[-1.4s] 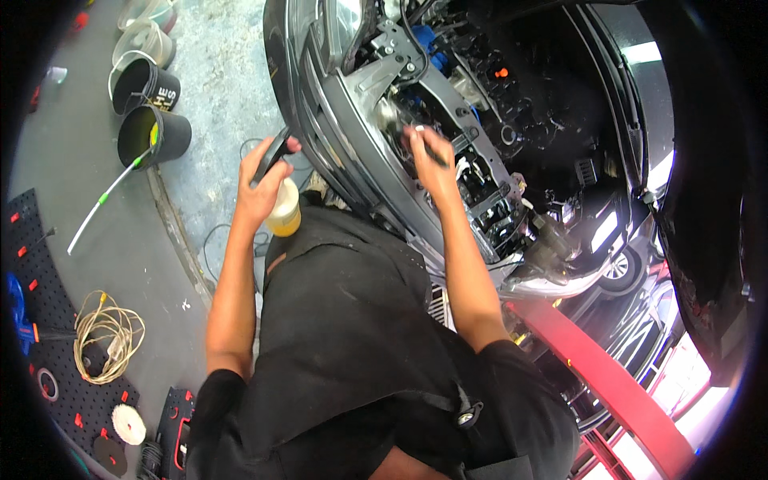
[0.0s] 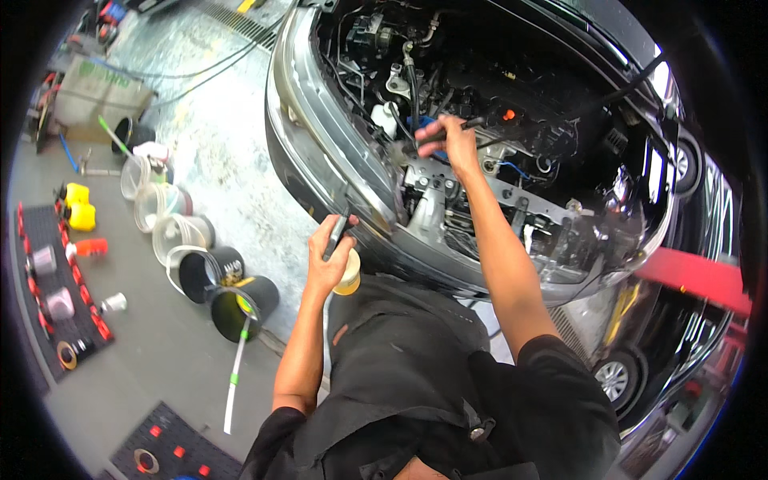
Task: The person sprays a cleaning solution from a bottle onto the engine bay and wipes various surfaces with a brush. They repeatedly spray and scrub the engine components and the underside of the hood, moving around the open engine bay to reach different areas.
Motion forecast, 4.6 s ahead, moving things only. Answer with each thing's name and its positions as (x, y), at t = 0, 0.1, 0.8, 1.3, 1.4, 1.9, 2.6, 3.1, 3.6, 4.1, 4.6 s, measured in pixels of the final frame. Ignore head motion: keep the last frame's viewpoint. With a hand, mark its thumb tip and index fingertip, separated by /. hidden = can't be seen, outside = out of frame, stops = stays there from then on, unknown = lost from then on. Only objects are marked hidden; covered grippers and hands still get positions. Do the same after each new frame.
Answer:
yellow spray bottle with black trigger: (344, 266) (324, 247) (298, 193) (270, 102) (272, 97) (284, 70) (288, 68) (294, 66) stops
black detailing brush: (437, 136) (409, 118) (396, 95) (359, 49) (362, 54) (364, 26) (378, 44) (374, 73) (378, 86) (386, 83) (410, 123)
left hand: (352, 242)/(355, 226) (331, 225)/(336, 210) (290, 166)/(301, 152) (265, 85)/(280, 83) (265, 80)/(281, 79) (275, 55)/(290, 56) (284, 53)/(297, 55) (290, 54)/(303, 57) (292, 56)/(307, 58) stops
right hand: (441, 114)/(422, 127) (423, 98)/(404, 111) (402, 78)/(392, 91) (357, 35)/(347, 51) (356, 41)/(348, 56) (358, 14)/(348, 23) (379, 33)/(369, 45) (373, 64)/(367, 74) (377, 76)/(373, 87) (383, 72)/(382, 88) (408, 110)/(404, 125)

